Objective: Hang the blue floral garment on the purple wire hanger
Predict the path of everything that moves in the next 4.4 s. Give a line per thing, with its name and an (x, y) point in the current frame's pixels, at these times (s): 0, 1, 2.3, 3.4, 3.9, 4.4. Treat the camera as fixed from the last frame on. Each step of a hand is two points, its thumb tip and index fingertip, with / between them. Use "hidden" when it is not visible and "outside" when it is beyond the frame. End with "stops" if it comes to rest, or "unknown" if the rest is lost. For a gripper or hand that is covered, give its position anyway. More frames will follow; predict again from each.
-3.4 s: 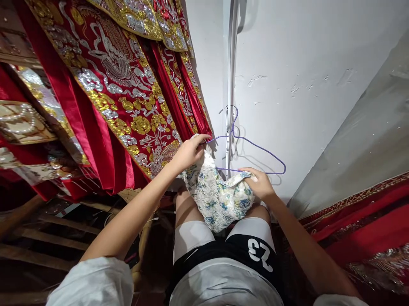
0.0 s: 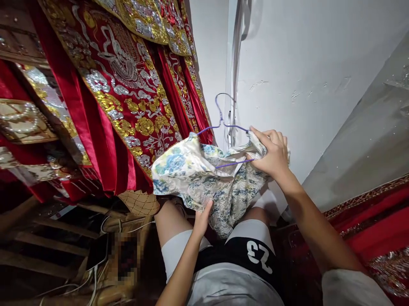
blue floral garment: (217, 183) (216, 183) (227, 179) (222, 181) (233, 195) (231, 214)
left hand: (212, 201)/(208, 195) (216, 211)/(212, 205) (224, 205)/(225, 209) (171, 151)/(176, 154) (211, 178)/(212, 180) (224, 189)/(231, 195)
right hand: (249, 153)/(250, 129) (224, 184)/(226, 191) (224, 174)/(227, 184) (226, 181)/(227, 189) (228, 179)/(225, 191) (229, 203)/(229, 198)

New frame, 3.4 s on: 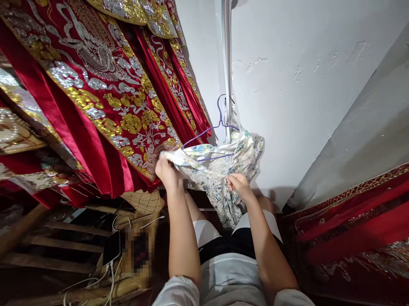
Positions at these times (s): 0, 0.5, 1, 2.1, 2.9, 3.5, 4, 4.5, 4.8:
blue floral garment: (222, 174) (235, 187) (234, 207) (227, 189) (235, 178) (247, 175) (240, 177) (233, 176) (217, 237)
purple wire hanger: (219, 139) (219, 139) (219, 139) (233, 140) (230, 136) (227, 132) (224, 132) (202, 139) (202, 168)
left hand: (167, 148)/(172, 150) (210, 172)/(212, 173) (225, 182)/(233, 187) (196, 155)/(195, 148) (195, 152)/(195, 147) (196, 136)/(197, 133) (198, 134)/(197, 144) (198, 133)/(193, 140) (212, 156)/(214, 158)
right hand: (227, 173)/(229, 182) (228, 172)/(226, 183) (231, 197)/(231, 191) (248, 168)/(243, 168) (269, 143)/(268, 136) unknown

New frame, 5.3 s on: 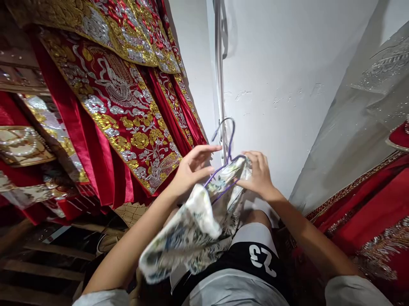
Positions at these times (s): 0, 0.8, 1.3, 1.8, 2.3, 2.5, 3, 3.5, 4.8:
blue floral garment: (201, 223) (226, 188) (220, 193) (222, 188) (228, 182) (230, 182) (229, 182) (229, 184) (226, 186)
purple wire hanger: (226, 173) (225, 147) (221, 156) (224, 152) stops
left hand: (215, 168)/(215, 151) (203, 199)/(202, 198) (202, 201)/(200, 201) unknown
right hand: (235, 176)/(240, 152) (242, 163)/(253, 142) (240, 181)/(239, 158) (225, 202)/(230, 215) (221, 207)/(228, 219) (224, 205)/(229, 217) (224, 211)/(228, 214) (224, 215)/(228, 217) (230, 151)/(230, 158)

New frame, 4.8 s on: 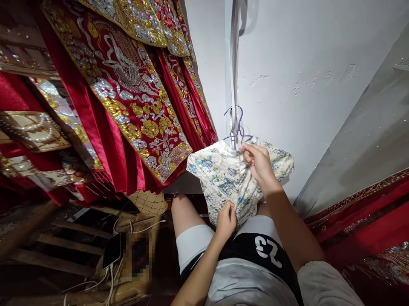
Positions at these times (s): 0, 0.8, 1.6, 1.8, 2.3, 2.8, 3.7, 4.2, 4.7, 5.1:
blue floral garment: (235, 178) (235, 182) (237, 182) (238, 170) (240, 197) (235, 197) (240, 192) (245, 197) (238, 192) (237, 193)
left hand: (234, 208)/(236, 213) (235, 149)/(237, 152) (225, 141)/(225, 145) (187, 146)/(189, 150) (208, 179)/(208, 182) (265, 212)/(270, 210) (223, 196)/(214, 206) (209, 186)/(202, 183) (199, 177)/(199, 177) (197, 176)/(196, 176)
right hand: (243, 142)/(242, 150) (237, 150)/(240, 153) (238, 157)/(242, 163) (246, 178)/(250, 184) (244, 202)/(250, 212) (249, 191)/(241, 187) (251, 159)/(244, 153) (262, 167)/(261, 167) (260, 168)/(265, 174) (260, 167)/(272, 176)

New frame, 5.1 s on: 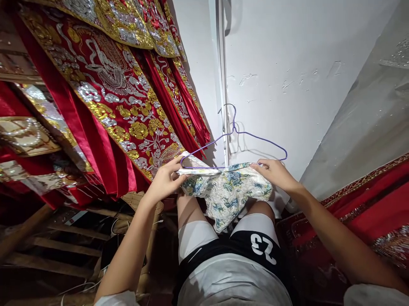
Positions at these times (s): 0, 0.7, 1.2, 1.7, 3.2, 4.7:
blue floral garment: (229, 191) (231, 181) (235, 181) (237, 177) (190, 191) (229, 177)
purple wire hanger: (234, 149) (234, 149) (225, 142) (229, 131) (202, 145) (221, 146)
left hand: (189, 176)/(188, 175) (204, 153)/(208, 152) (199, 141)/(195, 139) (216, 128)/(214, 133) unknown
right hand: (251, 165)/(263, 174) (281, 161)/(285, 143) (256, 138)/(252, 148) (273, 142)/(271, 150) (186, 116)/(201, 132) (227, 181)/(226, 194)

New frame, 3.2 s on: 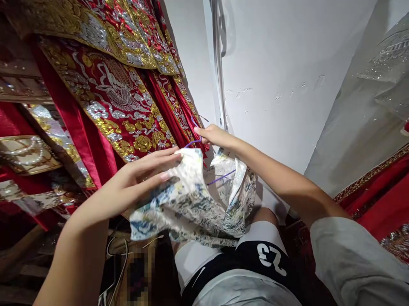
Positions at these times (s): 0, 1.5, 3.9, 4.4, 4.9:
blue floral garment: (195, 202) (231, 185) (235, 191) (233, 212) (251, 220)
purple wire hanger: (206, 155) (224, 154) stops
right hand: (188, 128)/(202, 142) (229, 189)/(229, 203) (231, 203)/(235, 212) (234, 180)/(229, 184) (251, 196)/(251, 200)

